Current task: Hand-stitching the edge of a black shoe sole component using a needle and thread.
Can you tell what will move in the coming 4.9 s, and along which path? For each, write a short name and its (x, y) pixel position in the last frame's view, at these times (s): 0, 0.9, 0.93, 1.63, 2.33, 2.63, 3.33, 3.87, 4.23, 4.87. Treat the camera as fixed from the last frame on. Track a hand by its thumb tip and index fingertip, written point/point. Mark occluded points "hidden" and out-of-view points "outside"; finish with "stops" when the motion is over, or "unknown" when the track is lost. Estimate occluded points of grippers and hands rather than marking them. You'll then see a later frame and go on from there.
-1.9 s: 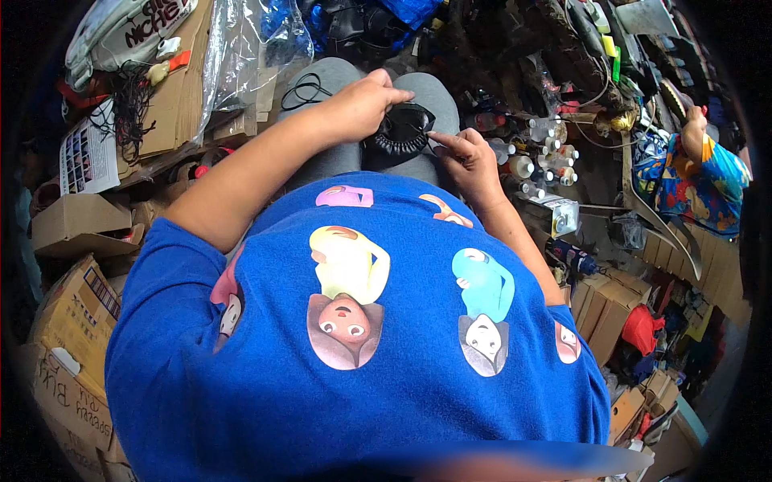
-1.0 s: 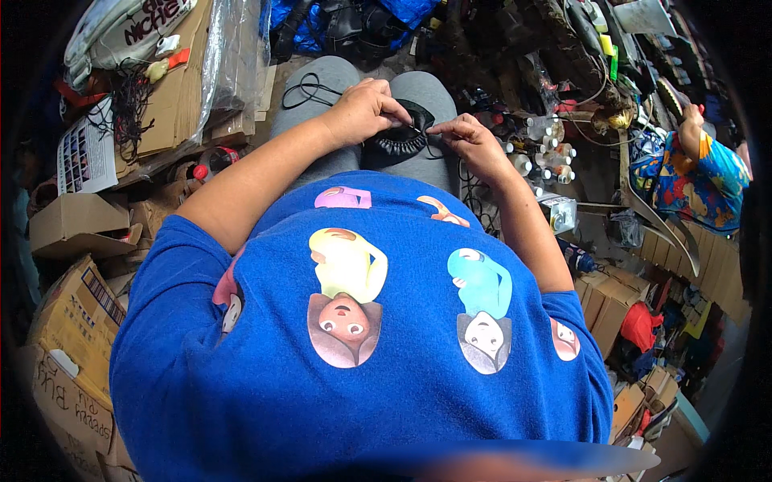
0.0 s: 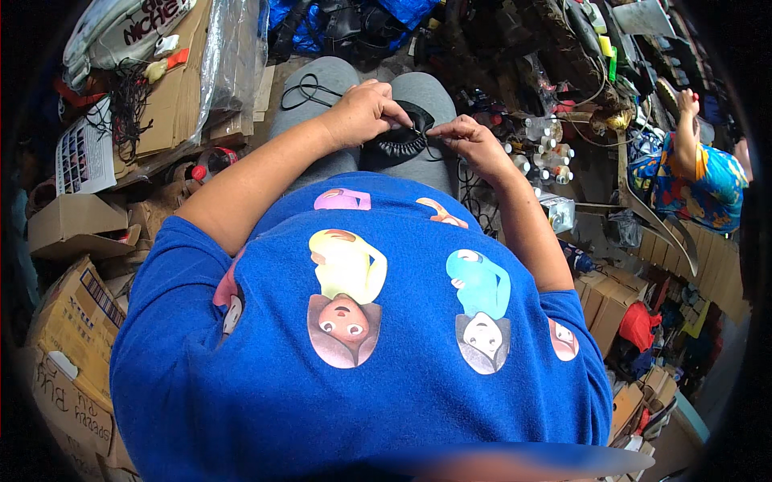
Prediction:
long black thread: (310, 90) (310, 90) (310, 90) (310, 90) (310, 90) (310, 90) (445, 132) (448, 131) (448, 128) (418, 141)
metal sewing needle: (420, 133) (423, 136) (423, 136) (417, 127) (421, 130) (442, 137) hidden hidden hidden hidden
left hand: (391, 125)/(407, 122) (394, 132)/(411, 130) (392, 133)/(410, 130) (399, 128)/(410, 119) (394, 126)/(391, 119) (403, 128)/(405, 125) (406, 132)/(407, 126) (408, 131)/(407, 126) (429, 132)/(405, 126) (377, 131)/(382, 131)
right hand: (445, 144)/(430, 135) (441, 155)/(427, 142) (440, 153)/(428, 141) (429, 145)/(425, 129) (442, 139)/(445, 138) (450, 157)/(454, 158) (482, 120)/(477, 123) (470, 137)/(471, 135) (486, 119)/(491, 114) (442, 142)/(436, 136)

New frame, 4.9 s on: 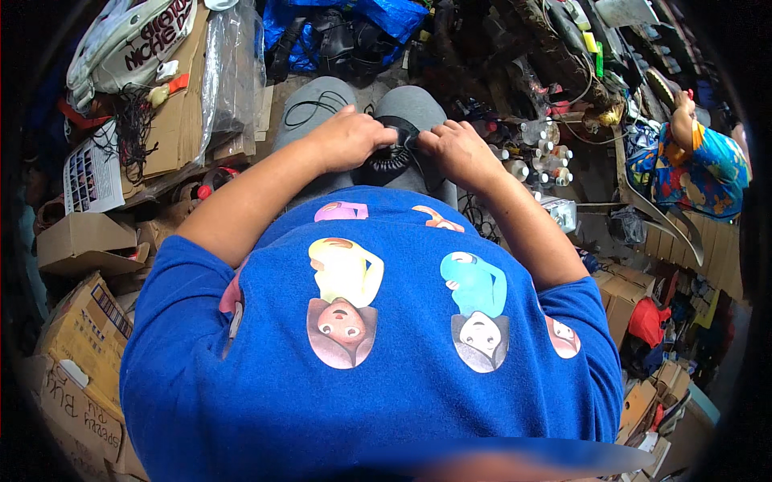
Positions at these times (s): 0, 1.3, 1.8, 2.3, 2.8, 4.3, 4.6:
long black thread: (413, 153) (333, 121) (317, 95) stops
metal sewing needle: hidden hidden (425, 134) (418, 145) hidden (432, 149) (431, 145)
left hand: (373, 146)/(378, 146) (81, 106)/(76, 98) (408, 137)/(410, 124) (408, 142)/(411, 139) (404, 151)/(415, 147) (411, 148)/(413, 141) (413, 145)/(418, 141)
right hand: (436, 153)/(430, 147) (582, 231)/(584, 225) (437, 140)/(435, 131) (425, 154)/(423, 143) (439, 159)/(427, 154) (445, 155)/(440, 146) (441, 153)/(438, 144)

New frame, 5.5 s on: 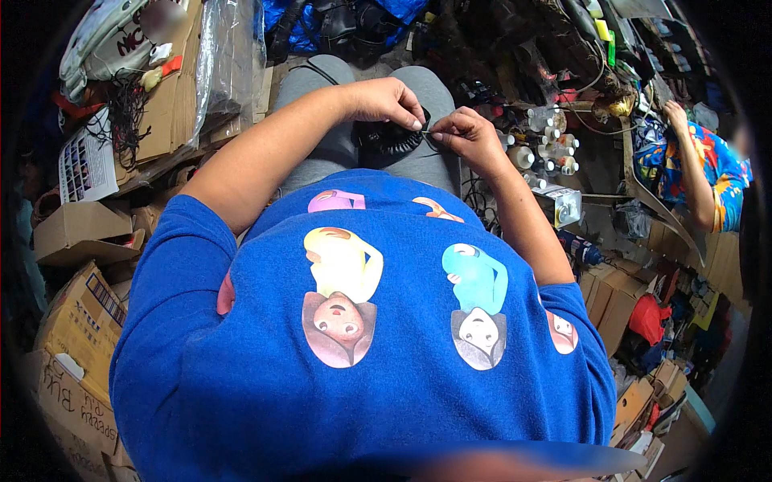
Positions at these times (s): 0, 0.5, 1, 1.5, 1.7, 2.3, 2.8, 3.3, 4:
long black thread: (318, 72) (318, 72) (318, 72) (318, 72) (318, 72) (389, 135) (369, 109) (423, 120) (302, 72)
left hand: (414, 130)/(420, 127) (416, 129)/(421, 126) (413, 128)/(419, 125) (404, 135)/(419, 133) (403, 124)/(421, 119) (321, 166)/(320, 146) (265, 64)/(256, 108) (321, 147)/(321, 127) (369, 178)/(366, 156)
right hand: (436, 139)/(435, 132) (436, 139)/(435, 132) (430, 143)/(431, 133) (438, 141)/(425, 132) (430, 140)/(422, 129) (450, 182)/(448, 195) (518, 121)/(510, 155) (489, 127)/(494, 99) (398, 134)/(409, 133)

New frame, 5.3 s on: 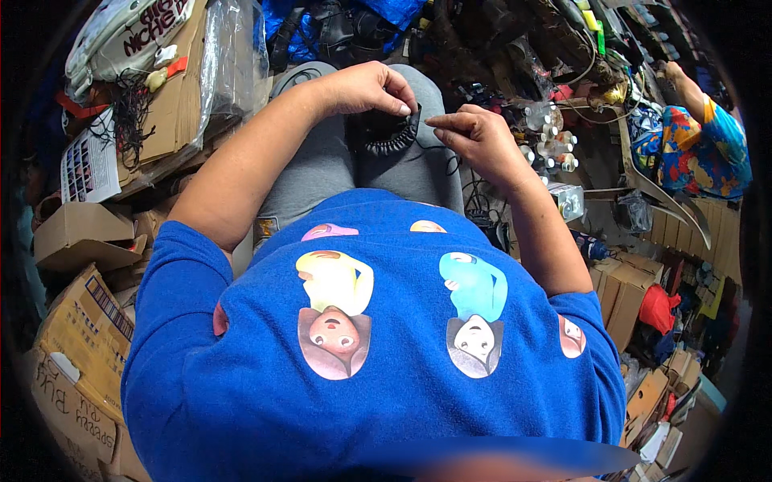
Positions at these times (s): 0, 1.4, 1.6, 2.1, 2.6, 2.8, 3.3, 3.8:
long black thread: (299, 78) (299, 78) (299, 78) (299, 78) (299, 78) (299, 78) (299, 78) (424, 127)
metal sewing needle: hidden (417, 122) (420, 122) (417, 123) (423, 127) (419, 125) (418, 125) (435, 126)
left hand: (409, 116)/(414, 112) (408, 114)/(417, 109) (404, 121)/(418, 113) (400, 120)/(413, 114) (400, 120)/(413, 114) (401, 119)/(414, 113) (400, 119)/(414, 113) (388, 117)/(394, 103)
right hand: (441, 136)/(432, 122) (434, 130)/(425, 118) (439, 130)/(428, 122) (431, 132)/(424, 125) (435, 133)/(428, 126) (430, 134)/(424, 125) (431, 133)/(424, 125) (438, 117)/(431, 117)

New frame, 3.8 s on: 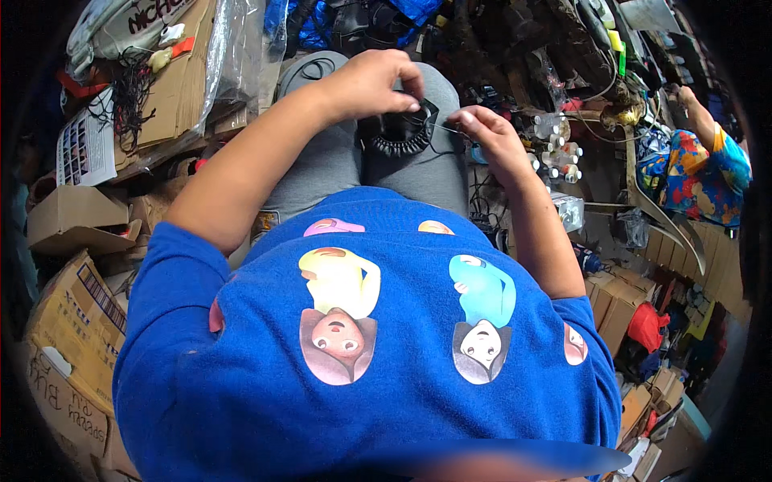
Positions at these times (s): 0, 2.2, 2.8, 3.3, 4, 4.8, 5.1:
black leather shoe piece: (399, 128) (407, 140) (413, 134) (409, 133) (406, 132) stops
long black thread: (434, 127) (313, 71) stops
metal sewing needle: (452, 130) hidden (435, 124) (440, 126) (444, 131) (430, 132) (427, 131)
left hand: (406, 116)/(413, 102) (419, 130)/(426, 123) (416, 130)/(413, 124) (427, 130)/(426, 127) (426, 130)/(427, 126) (418, 131)/(428, 125) (419, 132)/(429, 126)
right hand: (457, 122)/(449, 120) (432, 125)/(430, 112) (447, 123)/(442, 120) (458, 137)/(454, 123) (462, 140)/(456, 127) (445, 152)/(439, 134) (457, 146)/(439, 136)

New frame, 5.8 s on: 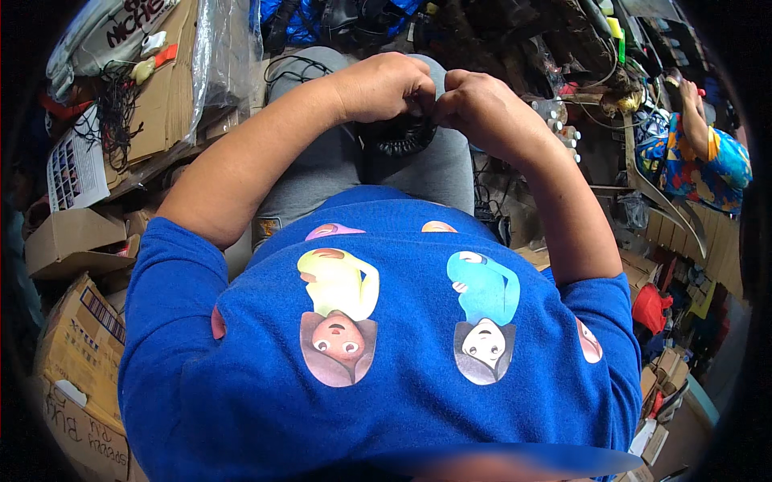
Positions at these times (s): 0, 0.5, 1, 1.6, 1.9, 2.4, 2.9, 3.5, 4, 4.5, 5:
black leather shoe piece: (398, 130) (399, 130) (412, 122) (412, 122) (412, 122) (410, 136) (412, 133) (409, 123) stops
long black thread: (300, 71) (300, 71) (438, 123) (404, 126) (408, 119) (441, 137) (452, 146) (448, 139) stops
metal sewing needle: hidden hidden hidden hidden hidden hidden hidden (477, 118) (461, 120) (445, 122) (431, 125)
left hand: (413, 115)/(424, 104) (418, 116)/(424, 105) (394, 123)/(395, 110) (319, 35)/(318, 67) (247, 65)/(256, 47) (430, 115)/(424, 99) (433, 124)/(426, 113) (426, 115)/(427, 111) (420, 119)/(432, 114) (421, 117)/(434, 113) (427, 114)/(434, 112)
right hand: (442, 119)/(440, 117) (434, 134)/(435, 122) (472, 99)/(471, 100) (524, 114)/(518, 149) (516, 153)/(515, 137) (444, 143)/(463, 148) (464, 160)/(490, 173) (501, 142)/(488, 130) (476, 145)/(458, 131) (474, 145)/(458, 131) (467, 146)/(449, 128)

